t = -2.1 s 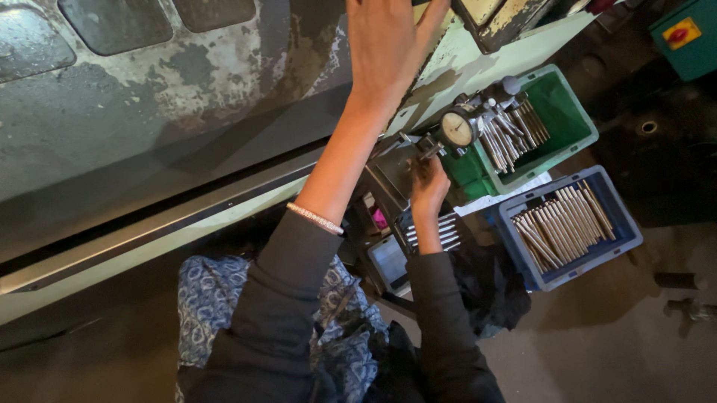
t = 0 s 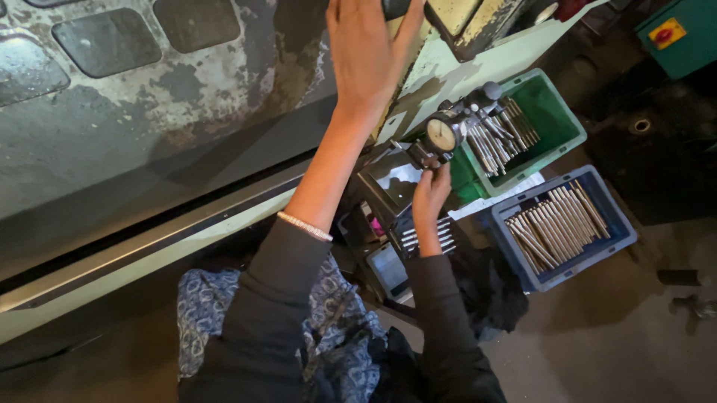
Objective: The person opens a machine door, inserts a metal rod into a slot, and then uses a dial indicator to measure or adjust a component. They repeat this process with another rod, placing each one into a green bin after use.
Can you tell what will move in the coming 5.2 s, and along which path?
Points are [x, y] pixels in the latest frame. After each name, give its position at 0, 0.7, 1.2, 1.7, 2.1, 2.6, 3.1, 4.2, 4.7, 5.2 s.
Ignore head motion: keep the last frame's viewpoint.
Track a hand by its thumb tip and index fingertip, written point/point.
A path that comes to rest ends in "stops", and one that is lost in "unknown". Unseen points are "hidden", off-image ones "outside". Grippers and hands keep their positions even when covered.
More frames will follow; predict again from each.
steel rod: [431, 170] [407, 167] [367, 216] [420, 180] [385, 182] [377, 191] [373, 197] [382, 210] [417, 197] [416, 187]
flat metal snap gauge: hidden hidden [365, 189] [379, 193] [374, 194] [367, 202] [367, 208] [362, 175] [331, 174] [349, 236]
left hand: [419, 5]/outside [362, 145]/[364, 141] [359, 158]/[376, 172] [368, 181]/[380, 188] [361, 179]/[373, 189] [358, 182]/[369, 193] [359, 191]/[367, 199] [346, 176]/[364, 181] [321, 178]/[328, 170] [358, 194]/[371, 207]
right hand: [428, 166]/[437, 154] [416, 185]/[419, 168] [370, 210]/[378, 202] [399, 184]/[395, 191] [401, 193]/[396, 189] [391, 207]/[391, 198] [391, 213]/[387, 210] [367, 214]/[362, 208] [392, 204]/[389, 203] [395, 196]/[392, 200]

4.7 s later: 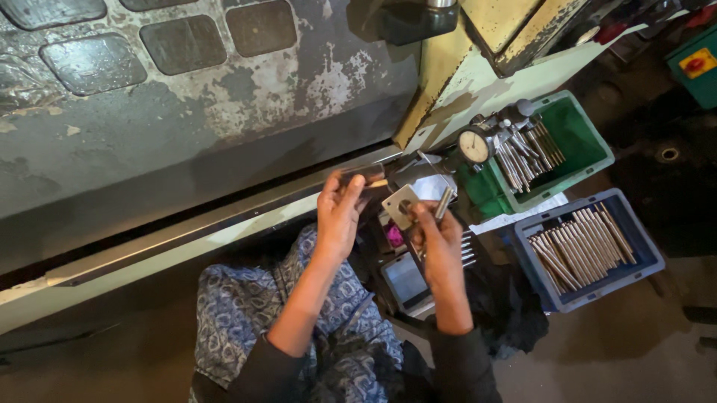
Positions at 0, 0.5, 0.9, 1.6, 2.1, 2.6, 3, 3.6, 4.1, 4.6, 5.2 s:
steel rod: [444, 204] [444, 194] [420, 204] [409, 221] [417, 224] [466, 213] [414, 208] [436, 221] [433, 209] [384, 235] [464, 174]
flat metal snap gauge: [365, 176] [377, 236] [368, 239] [358, 244] [366, 243] [350, 233] [356, 235] [367, 248] [360, 224] [371, 215] hidden
flat metal snap gauge with round notch: [402, 206] [407, 211] [401, 209] [399, 223] [408, 223] [382, 206] [390, 206] [408, 215] [398, 206] [376, 211] hidden
left hand: [357, 179]/[363, 172] [389, 197]/[399, 210] [389, 197]/[400, 214] [392, 213]/[404, 224] [399, 211]/[410, 223] [376, 195]/[383, 209] [380, 195]/[389, 206] [397, 203]/[412, 212] [359, 179]/[384, 193] [367, 184]/[370, 185] [385, 194]/[385, 187]
right hand: [420, 209]/[416, 208] [424, 202]/[420, 205] [436, 212]/[425, 207] [427, 232]/[418, 230] [417, 246]/[410, 215] [444, 220]/[444, 229] [413, 222]/[411, 211] [414, 219]/[413, 205] [413, 203]/[414, 201] [369, 233]/[384, 211] [463, 177]/[470, 168]

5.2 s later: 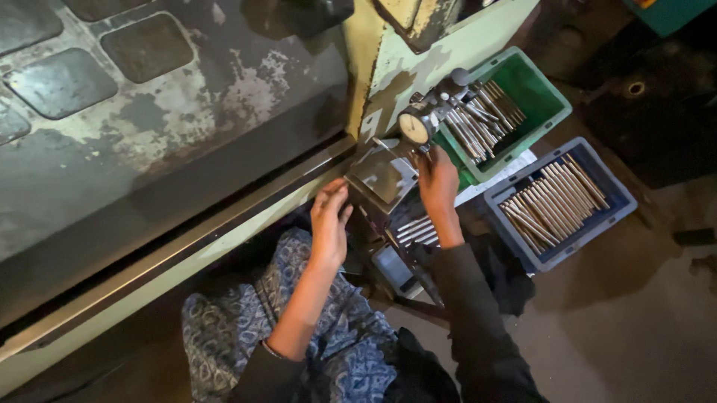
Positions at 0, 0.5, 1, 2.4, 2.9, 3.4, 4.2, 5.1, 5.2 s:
left hand: [341, 192]/[341, 185] [351, 196]/[353, 191] [414, 190]/[420, 182] [451, 166]/[459, 132] [457, 165]/[462, 132] [460, 176]/[474, 134] [455, 174]/[470, 128] [450, 176]/[462, 139] [451, 172]/[464, 136]
right hand: [419, 157]/[425, 147] [416, 157]/[423, 146] [448, 119]/[454, 109] [469, 124]/[474, 114] [468, 124]/[473, 116] [469, 125]/[467, 125] [468, 130]/[468, 123] [492, 107]/[490, 108] [499, 114]/[496, 112]

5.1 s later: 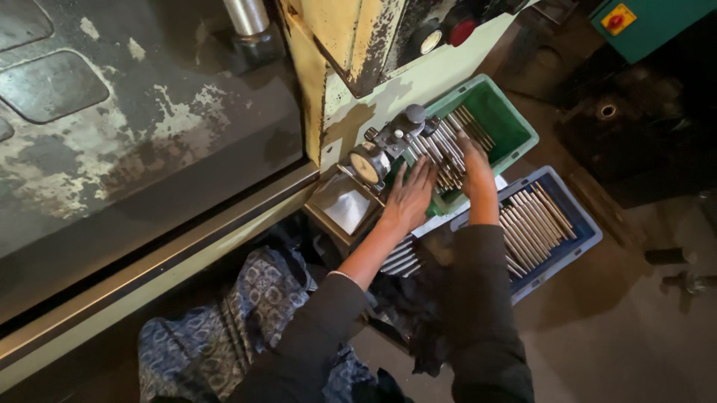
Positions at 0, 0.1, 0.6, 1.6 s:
small bunch of steel rods: [400, 256] [400, 256] [408, 248] [418, 256]
left hand: [421, 203]/[433, 166] [422, 199]/[434, 163] [391, 264]/[397, 236] [419, 254]/[420, 234]
right hand: [465, 132]/[463, 132] [470, 141]/[469, 137] [412, 242]/[421, 236] [427, 234]/[415, 229]

